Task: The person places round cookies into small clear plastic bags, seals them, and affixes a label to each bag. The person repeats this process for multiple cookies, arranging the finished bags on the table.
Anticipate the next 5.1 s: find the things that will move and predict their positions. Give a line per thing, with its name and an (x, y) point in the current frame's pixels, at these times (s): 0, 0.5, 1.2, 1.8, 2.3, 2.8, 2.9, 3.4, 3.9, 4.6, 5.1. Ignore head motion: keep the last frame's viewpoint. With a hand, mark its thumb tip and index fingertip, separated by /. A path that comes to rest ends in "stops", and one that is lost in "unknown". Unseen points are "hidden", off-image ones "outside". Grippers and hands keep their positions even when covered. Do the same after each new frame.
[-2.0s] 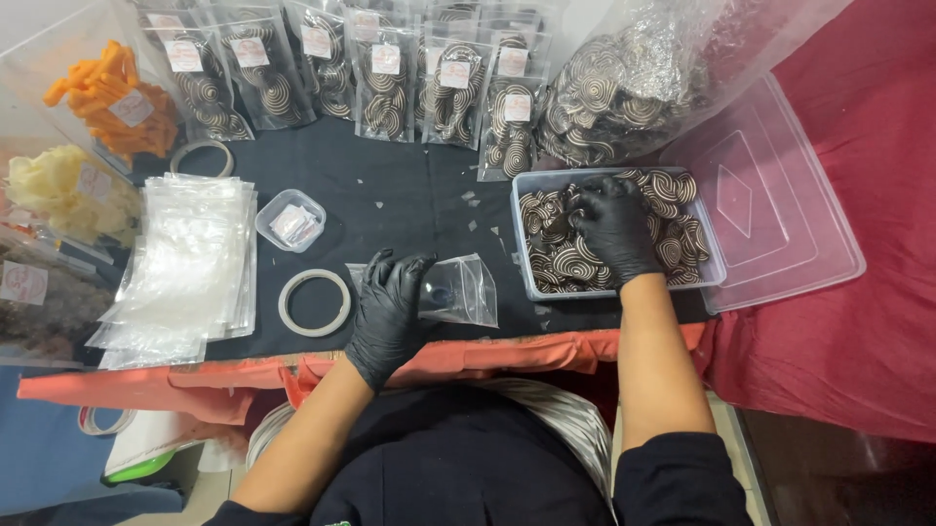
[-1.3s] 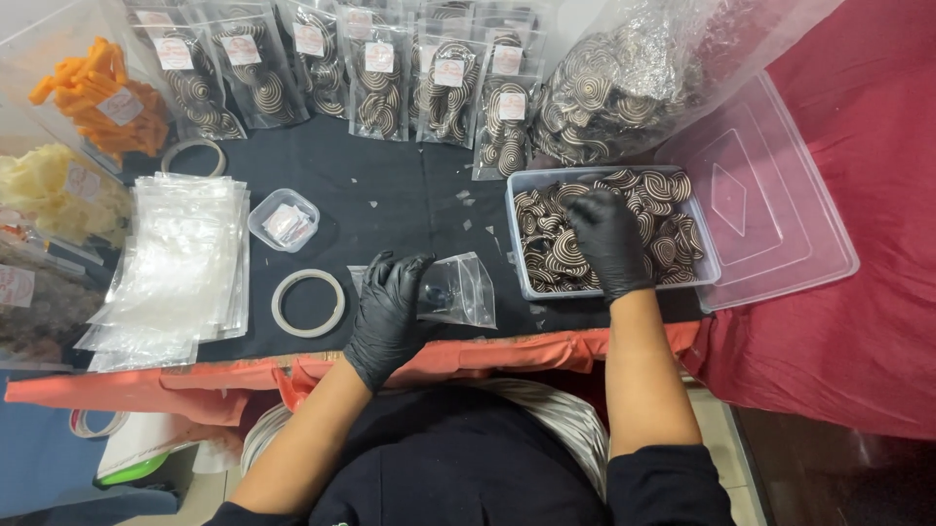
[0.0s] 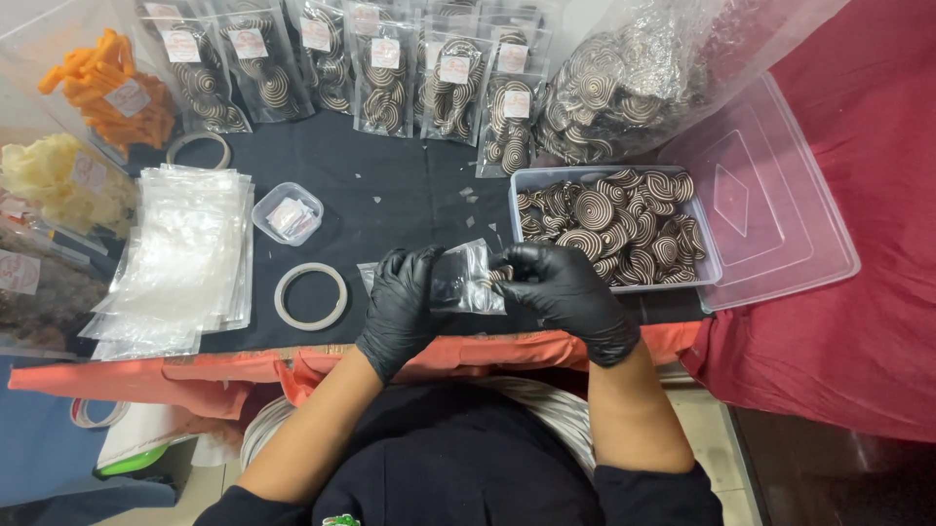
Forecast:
small clear plastic bag: (443, 282) (450, 268) (484, 284) (511, 289) (489, 293) (457, 268) (455, 266) (449, 268) (449, 269) (454, 282) (460, 263)
bunch of brown spiral cookies: (499, 273) (483, 289) (463, 310) (504, 322) (480, 330) (438, 298) (431, 292) (415, 293) (418, 293) (430, 294) (428, 277)
round brown spiral cookie: (579, 245) (579, 245) (579, 245) (579, 245) (579, 245) (579, 245) (579, 245) (567, 252) (539, 261) (500, 289) (520, 269)
left hand: (458, 317)/(444, 246) (472, 308)/(434, 226) (450, 301)/(448, 298) (487, 332)/(487, 313) (480, 311)/(474, 298) (464, 318)/(418, 226) (459, 305)/(414, 231) (423, 294)/(402, 233) (439, 307)/(409, 238) (435, 324)/(429, 243) (424, 266)/(424, 264)
right hand: (491, 286)/(494, 264) (470, 280)/(466, 268) (520, 271)/(521, 261) (524, 255)/(528, 250) (503, 263)/(512, 266) (501, 251)/(503, 249) (504, 259)/(505, 253) (582, 251)/(592, 233) (561, 259)/(567, 238) (520, 279)/(523, 266) (544, 251)/(555, 238)

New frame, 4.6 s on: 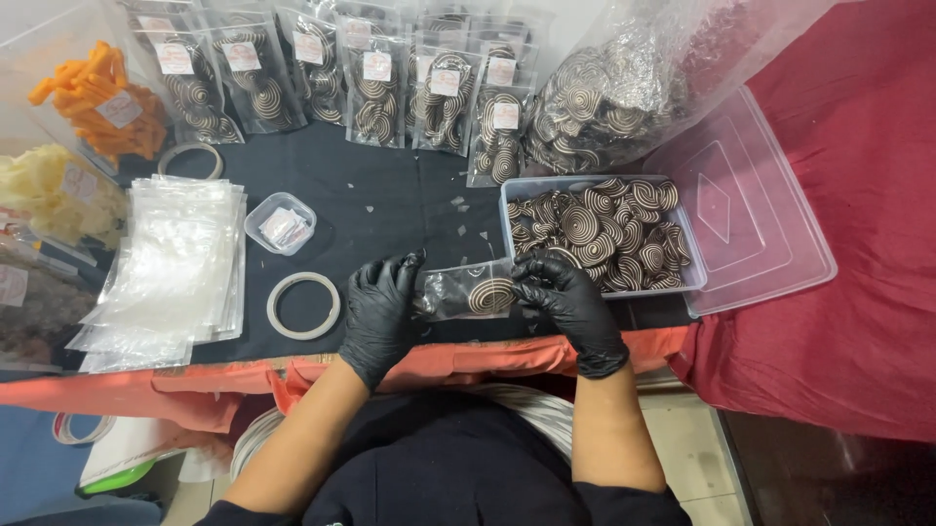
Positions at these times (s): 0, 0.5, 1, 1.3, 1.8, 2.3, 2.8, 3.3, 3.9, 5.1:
small clear plastic bag: (446, 291) (452, 272) (458, 285) (462, 298) (452, 310) (447, 310) (440, 323) (432, 266) stops
bunch of brown spiral cookies: (423, 302) (420, 286) (424, 297) (426, 301) (414, 313) (408, 314) (402, 330) (402, 292) stops
round brown spiral cookie: (491, 297) (511, 277) (493, 291) (485, 307) (454, 309) (442, 304) (416, 314) (408, 273) stops
left hand: (427, 333)/(421, 253) (416, 275)/(417, 273) (425, 290)/(419, 282) (430, 299)/(424, 288) (435, 316)/(430, 296) (425, 309)/(423, 291) (431, 333)/(430, 302) (424, 282)/(425, 263) stops
right hand: (511, 287)/(514, 274) (534, 259)/(544, 246) (522, 293)/(520, 274) (521, 307)/(517, 297) (489, 318)/(494, 297) (490, 323)/(489, 294) (481, 329)/(460, 309) (603, 272)/(612, 265) (551, 277)/(558, 256) (595, 267)/(582, 252)

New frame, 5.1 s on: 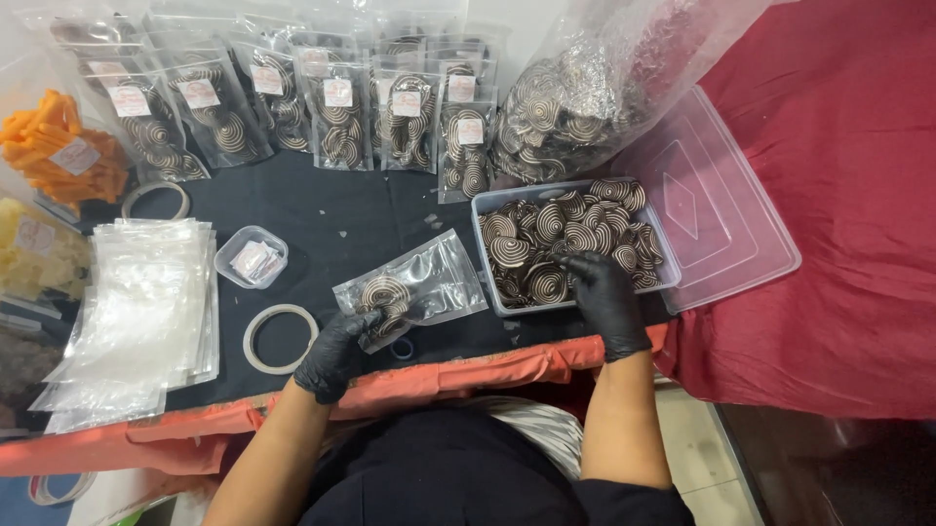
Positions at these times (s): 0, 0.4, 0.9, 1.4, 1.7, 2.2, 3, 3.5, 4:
small clear plastic bag: (411, 289) (408, 293) (408, 296) (408, 298) (408, 302) (407, 303) (402, 303) (406, 308) (413, 317)
round brown spiral cookie: (385, 297) (383, 299) (381, 303) (383, 306) (383, 309) (381, 309) (377, 309) (381, 312) (388, 315)
round brown spiral cookie: hidden hidden hidden hidden hidden hidden (487, 284) (472, 298) (441, 320)
left hand: (393, 307)/(397, 287) (393, 313)/(398, 294) (392, 317)/(396, 295) (390, 326)/(394, 301) (396, 318)/(401, 297) (392, 324)/(395, 299) (390, 322)/(394, 301) (392, 325)/(398, 304) (394, 331)/(399, 310)
right hand: (570, 276)/(556, 261) (533, 230)/(533, 219) (559, 227)/(567, 222) (547, 251)/(536, 228) (539, 260)/(535, 247) (543, 237)/(548, 213) (494, 290)/(488, 263) (482, 304)/(471, 276) (473, 317)/(475, 309)

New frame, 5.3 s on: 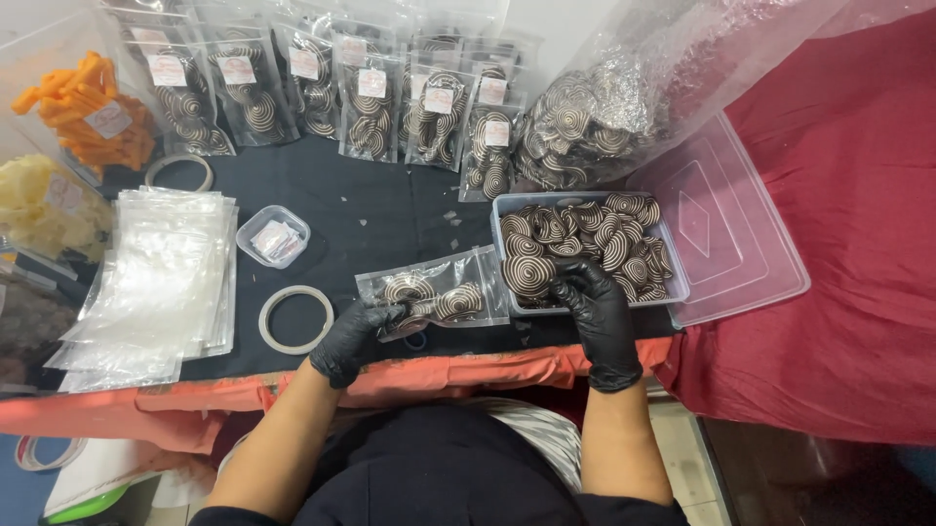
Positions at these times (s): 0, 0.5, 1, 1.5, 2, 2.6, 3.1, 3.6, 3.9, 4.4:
round brown spiral cookie: (529, 275) (500, 287) (438, 296) (432, 287) stops
right hand: (551, 280)/(555, 267) (522, 294)/(525, 276) (490, 266)/(491, 265) (556, 243)/(553, 230) (589, 253)/(580, 239) (581, 239)/(578, 228) (592, 237)/(590, 234) (590, 239)/(592, 227) (590, 254)/(582, 239) (595, 228)/(595, 213)

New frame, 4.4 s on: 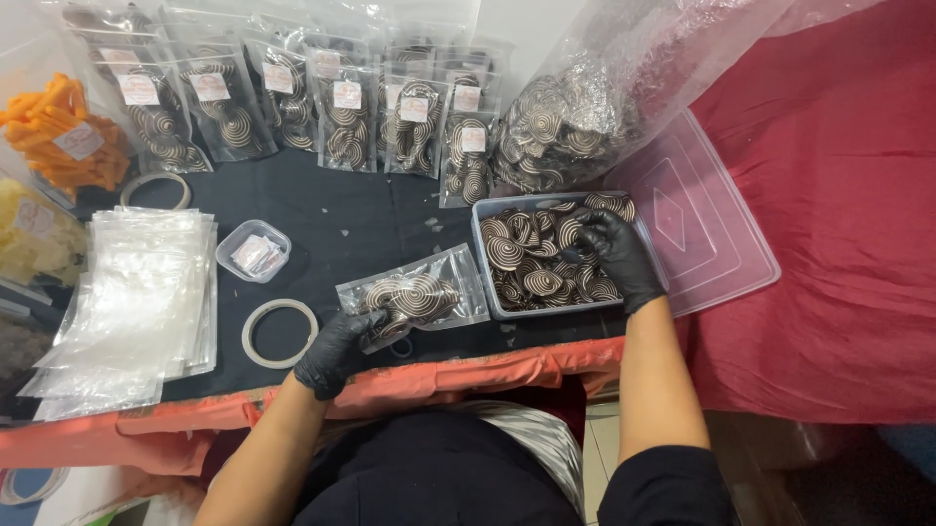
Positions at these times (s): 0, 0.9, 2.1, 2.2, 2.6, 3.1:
small clear plastic bag: (412, 295) (417, 304) (432, 331) (431, 330) (434, 347) (425, 350)
bunch of brown spiral cookies: (383, 313) (386, 324) (423, 371) (422, 367) (426, 388) (421, 391)
round brown spiral cookie: (415, 297) (415, 307) (429, 343) (428, 341) (432, 356) (426, 357)
round brown spiral cookie: (575, 234) (453, 290) (438, 302) (436, 303) (434, 318) (430, 327)
left hand: (392, 313)/(396, 300) (396, 324)/(403, 302) (449, 317)/(444, 295) (443, 315)/(437, 292) (446, 311)/(440, 312) (433, 305)/(429, 298)
right hand: (574, 230)/(573, 215) (464, 273)/(458, 264) (451, 306)/(448, 284) (458, 296)/(459, 272) (449, 318)/(446, 298) (444, 311)/(447, 288)

